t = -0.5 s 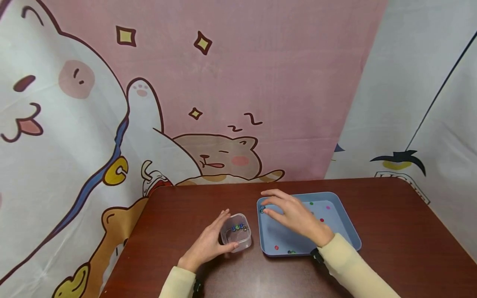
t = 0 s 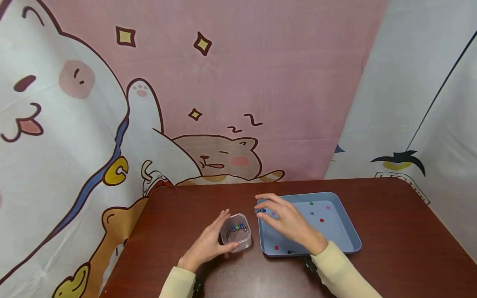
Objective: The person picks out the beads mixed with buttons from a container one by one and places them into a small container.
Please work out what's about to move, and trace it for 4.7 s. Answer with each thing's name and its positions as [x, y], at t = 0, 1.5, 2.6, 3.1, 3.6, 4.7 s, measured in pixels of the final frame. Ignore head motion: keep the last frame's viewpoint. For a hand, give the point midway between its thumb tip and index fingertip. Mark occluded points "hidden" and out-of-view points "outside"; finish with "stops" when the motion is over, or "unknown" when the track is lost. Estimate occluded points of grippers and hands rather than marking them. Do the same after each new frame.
blue glass bead: [257, 211] [245, 227] [246, 233] stops
right hand: [261, 214] [248, 230] [253, 227] [265, 216] [272, 215] [267, 213]

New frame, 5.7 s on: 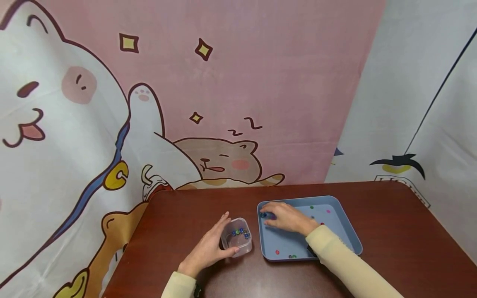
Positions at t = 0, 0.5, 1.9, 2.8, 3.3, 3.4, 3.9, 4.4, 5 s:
teal glass bead: [262, 215] [262, 215] [263, 217] [259, 211] [252, 218] [251, 219] [245, 226] [240, 232] [231, 236]
right hand: [268, 218] [267, 219] [268, 220] [264, 214] [256, 221] [255, 222] [249, 229] [244, 236] [245, 233]

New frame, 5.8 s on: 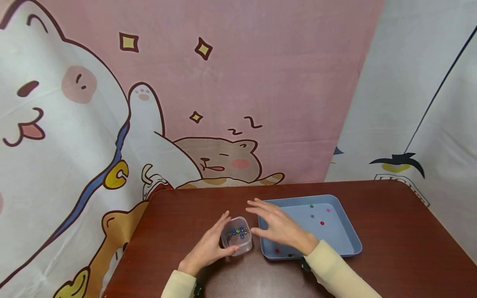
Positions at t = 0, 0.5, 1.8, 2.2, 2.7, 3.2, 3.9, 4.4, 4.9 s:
right hand: [254, 220] [265, 213] [269, 213] [268, 215] [267, 216] [269, 217] [270, 219] [269, 215] [267, 210]

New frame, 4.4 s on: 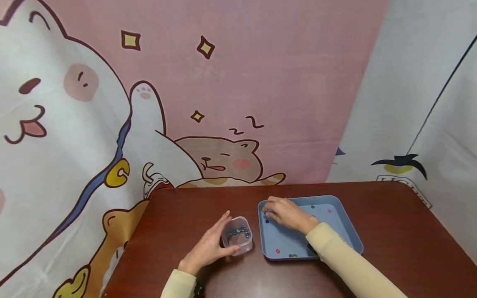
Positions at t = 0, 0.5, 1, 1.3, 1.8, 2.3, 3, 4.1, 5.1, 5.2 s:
blue glass bead: [265, 214] [263, 209] [263, 210] [259, 212] [246, 224] [240, 228] [242, 231] [227, 239] stops
left hand: [241, 233] [241, 232] [241, 233] [241, 233] [241, 233] [241, 233] [241, 232] [238, 230] [288, 233] [294, 234]
right hand: [270, 215] [268, 210] [267, 212] [263, 214] [250, 226] [244, 229] [245, 232] [288, 210] [351, 217] [352, 219]

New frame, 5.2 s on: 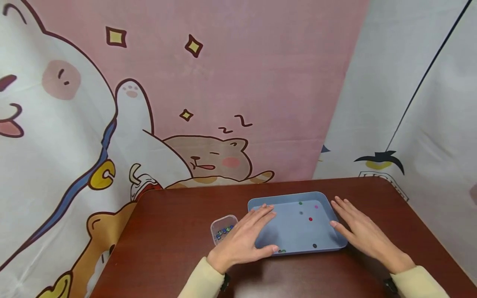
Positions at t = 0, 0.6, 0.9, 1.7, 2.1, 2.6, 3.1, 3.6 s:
green glass bead: [284, 251] [284, 251] [284, 251] hidden hidden [285, 248] [279, 238] [257, 226]
left hand: [284, 230] [295, 234] [295, 241] [293, 251] [292, 253] [292, 249] [286, 239] [264, 229]
right hand: [338, 213] [339, 227] stops

